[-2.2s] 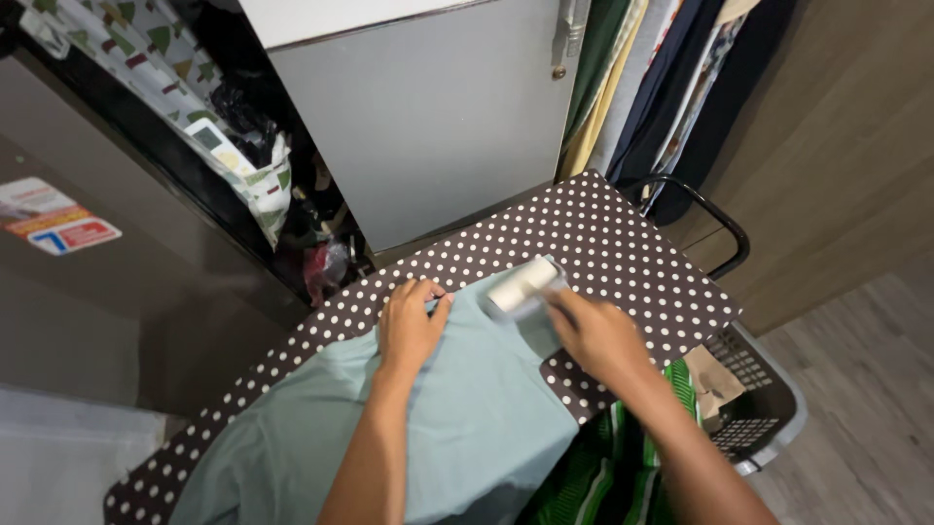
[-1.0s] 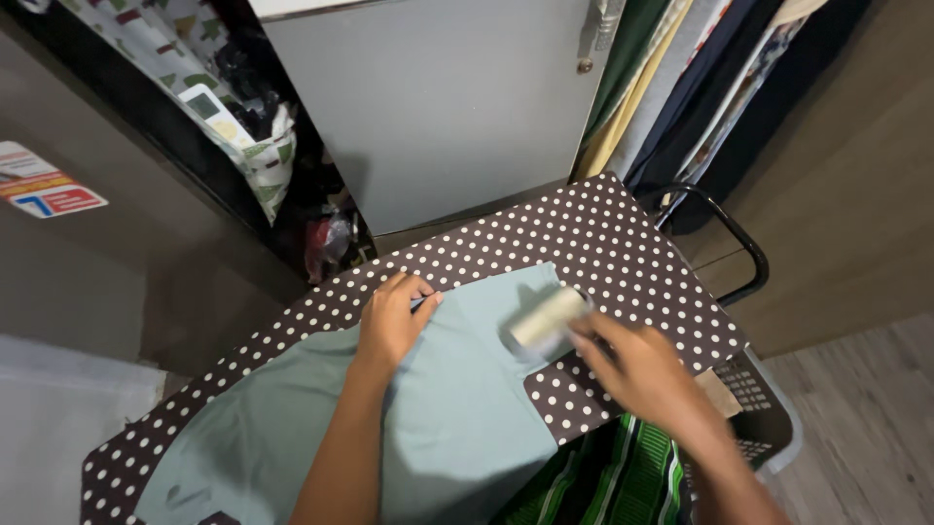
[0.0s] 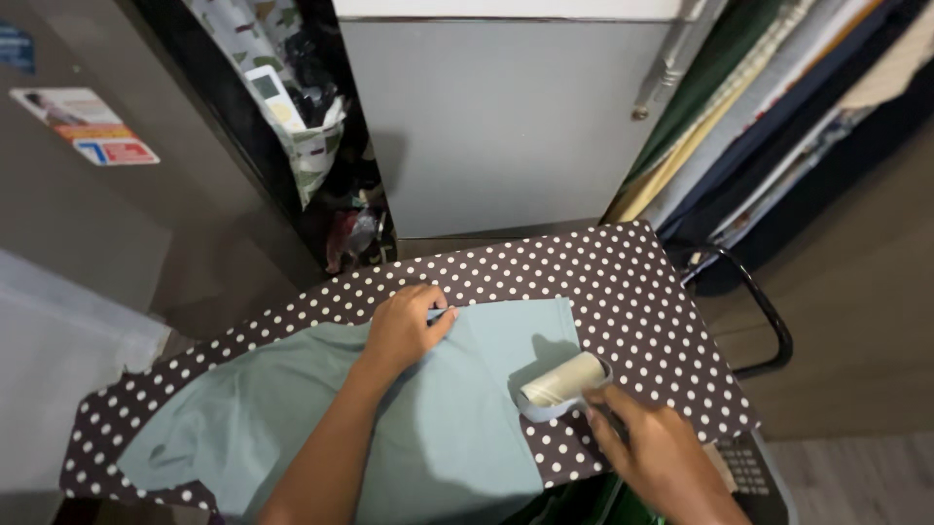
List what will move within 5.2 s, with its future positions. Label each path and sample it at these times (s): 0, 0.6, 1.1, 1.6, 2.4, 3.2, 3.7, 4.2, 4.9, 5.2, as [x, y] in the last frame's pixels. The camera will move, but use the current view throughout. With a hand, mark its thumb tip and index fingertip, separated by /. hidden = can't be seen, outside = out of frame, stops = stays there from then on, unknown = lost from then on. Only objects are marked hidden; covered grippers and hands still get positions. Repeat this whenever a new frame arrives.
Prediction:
gray and white lint roller: [565, 385] [509, 299] [561, 401] [523, 357] [511, 329] [510, 328] [579, 373] [561, 333] [555, 314] [588, 375]
light teal T-shirt: [372, 426] [370, 441] [357, 432] [348, 427] [354, 430] [359, 427] [365, 437] [368, 438] [358, 428] [360, 426]
left hand: [456, 312]/[438, 312] [448, 310]/[435, 311] [447, 307]/[432, 307] [446, 314]/[432, 310] [443, 309]/[431, 308] [436, 306]/[432, 304] [471, 333]/[473, 323] [472, 337]/[470, 327] [511, 397]/[494, 304] [509, 398]/[493, 305]
right hand: [593, 415]/[590, 392] [530, 332]/[530, 313] [590, 439]/[592, 417] [547, 387]/[549, 369] [531, 359]/[533, 335] [530, 355]/[533, 338] [604, 411]/[613, 392] [578, 359]/[582, 344] [572, 343]/[577, 330] [612, 407]/[618, 392]

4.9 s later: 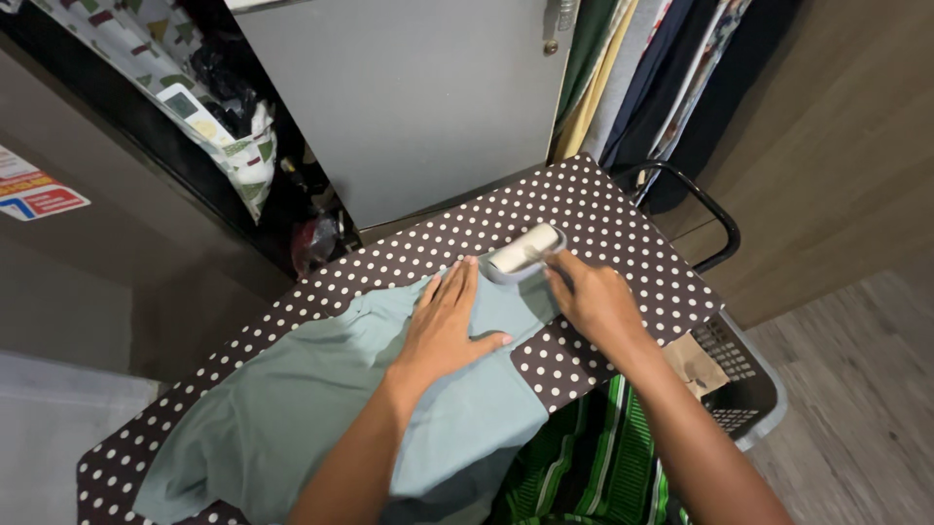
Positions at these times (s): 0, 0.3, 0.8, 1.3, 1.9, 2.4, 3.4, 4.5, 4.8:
gray and white lint roller: [525, 251] [569, 298] [522, 245] [591, 292] [512, 320] [503, 327] [553, 291] [471, 272] [485, 264]
left hand: [507, 339]/[469, 260] [506, 342]/[469, 262] [512, 355]/[465, 259] [468, 294]/[453, 262] [442, 287]/[435, 278] [434, 288]/[426, 286] [438, 286]/[415, 294] [424, 291]/[416, 288] [423, 293]/[411, 288]
right hand: [547, 272]/[549, 260] [597, 319]/[600, 305] [544, 265]/[548, 253] [633, 295]/[617, 285] [538, 295]/[523, 291] [533, 302]/[517, 298] [571, 270]/[552, 262] [496, 248]/[487, 245] [507, 240]/[494, 236]

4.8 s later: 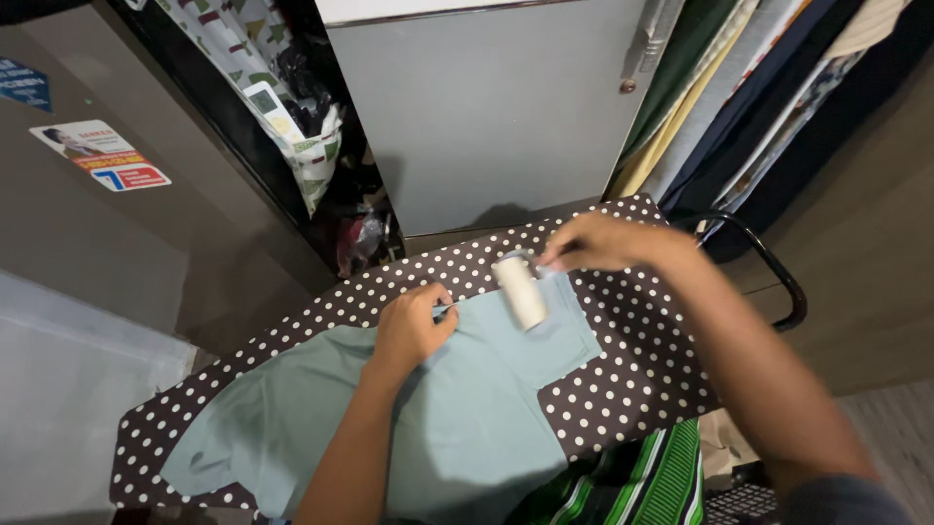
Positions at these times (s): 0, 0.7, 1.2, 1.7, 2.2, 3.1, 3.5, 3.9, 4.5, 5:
gray and white lint roller: [522, 292] [537, 286] [527, 291] [563, 276] [504, 297] [477, 307] [577, 269] [531, 310] [582, 297] [484, 347]
light teal T-shirt: [388, 423] [386, 420] [385, 424] [386, 422] [385, 422] [386, 422] [381, 418] [375, 423] [368, 424] [367, 429]
left hand: [455, 309]/[443, 303] [451, 311]/[441, 305] [449, 308]/[439, 303] [448, 310]/[439, 305] [457, 304]/[440, 300] [446, 290]/[434, 301] [452, 301]/[434, 297] [446, 308]/[434, 298] [444, 310]/[424, 302] [432, 310]/[424, 304]
right hand: [549, 272]/[536, 265] [567, 270]/[551, 266] [558, 272]/[546, 267] [596, 259]/[581, 254] [537, 278]/[524, 273] [517, 286]/[501, 276] [616, 252]/[600, 250] [572, 287]/[555, 284] [611, 277]/[597, 272] [522, 323]/[505, 316]

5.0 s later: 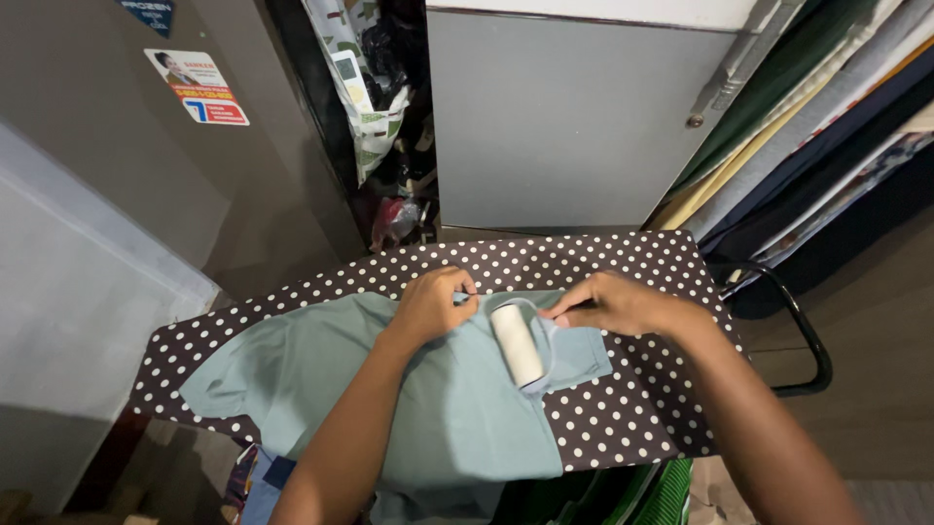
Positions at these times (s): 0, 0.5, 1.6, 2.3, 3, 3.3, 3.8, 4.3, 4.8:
gray and white lint roller: [520, 344] [570, 327] [564, 379] [552, 376] [558, 374] [621, 355] [580, 368] [587, 365] [614, 353]
light teal T-shirt: [394, 400] [392, 400] [410, 397] [416, 399] [415, 394] [412, 393] [408, 393] [406, 401] [402, 404]
left hand: [475, 299]/[468, 293] [480, 311]/[470, 293] [547, 412]/[539, 290] [535, 418]/[531, 287] [535, 420]/[530, 289] [529, 420]/[528, 290] [528, 420]/[525, 291] [522, 327]/[496, 255] [493, 308]/[468, 295]
right hand: [563, 328]/[545, 319] [612, 314]/[596, 309] [608, 363]/[591, 349] [598, 365]/[581, 352] [604, 361]/[587, 348] [662, 345]/[640, 334] [622, 357]/[600, 346] [627, 355]/[606, 343] [660, 347]/[641, 336]

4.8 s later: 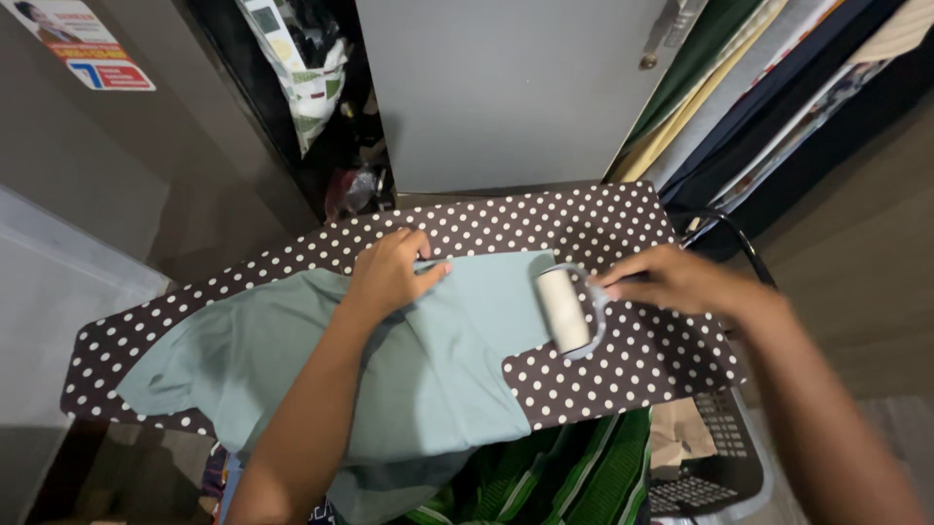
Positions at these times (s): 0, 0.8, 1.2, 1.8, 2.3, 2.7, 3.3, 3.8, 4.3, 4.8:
gray and white lint roller: [566, 309] [469, 279] [535, 263] [559, 259] [462, 274] [557, 259] [488, 261] [481, 258] [541, 243] [465, 257]
left hand: [446, 269]/[420, 257] [430, 264]/[420, 262] [428, 269]/[418, 269] [428, 272]/[413, 271] [421, 270]/[415, 266] stops
right hand: [609, 300]/[593, 291] [507, 263]/[494, 256] [573, 253]/[558, 245] [603, 251]/[591, 245] [507, 256]/[493, 248] [603, 247]/[588, 240] [530, 248]/[515, 242] [518, 243]/[504, 236] [572, 230]/[556, 222] [500, 240]/[486, 230]

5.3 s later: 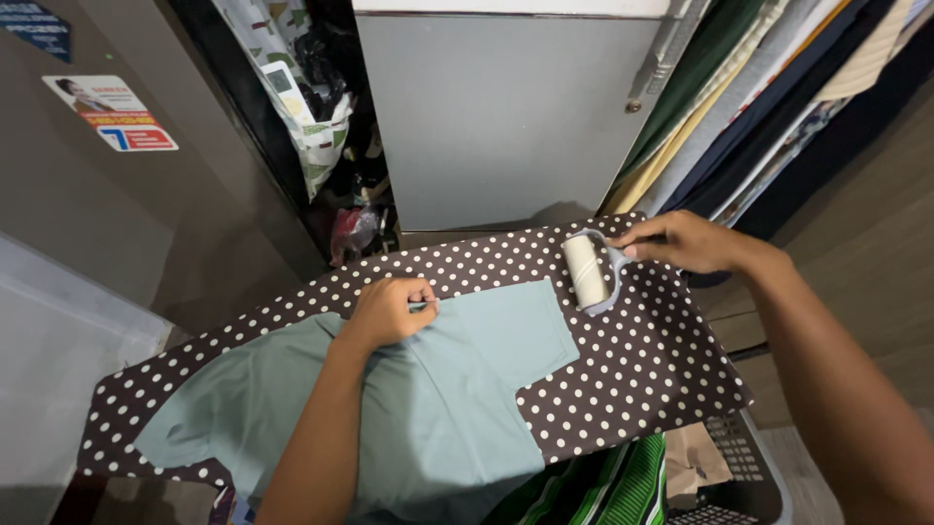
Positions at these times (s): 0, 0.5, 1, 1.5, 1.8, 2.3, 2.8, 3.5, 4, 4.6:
gray and white lint roller: [590, 271] [501, 353] [547, 329] [546, 329] [593, 306] [478, 304] [613, 266] [643, 227] stops
light teal T-shirt: [359, 414] [359, 401] [362, 403] [361, 403] [360, 405] [367, 406] [369, 396] [394, 384] [399, 384] [404, 391]
left hand: [434, 309]/[425, 306] [435, 305]/[427, 300] [433, 304]/[424, 299] [431, 303]/[424, 297] [433, 302]/[425, 297] [438, 280]/[431, 294] [451, 299]/[430, 297] [451, 310]/[437, 303] [452, 300]/[433, 304] [438, 249]/[445, 259]
right hand: [629, 257]/[609, 248] [536, 335]/[519, 324] [582, 316]/[562, 306] [579, 319]/[559, 308] [625, 289]/[605, 282] [512, 285]/[497, 277] [661, 264]/[650, 252] [654, 271]/[675, 238] [648, 274]/[672, 242] [645, 269]/[675, 242]

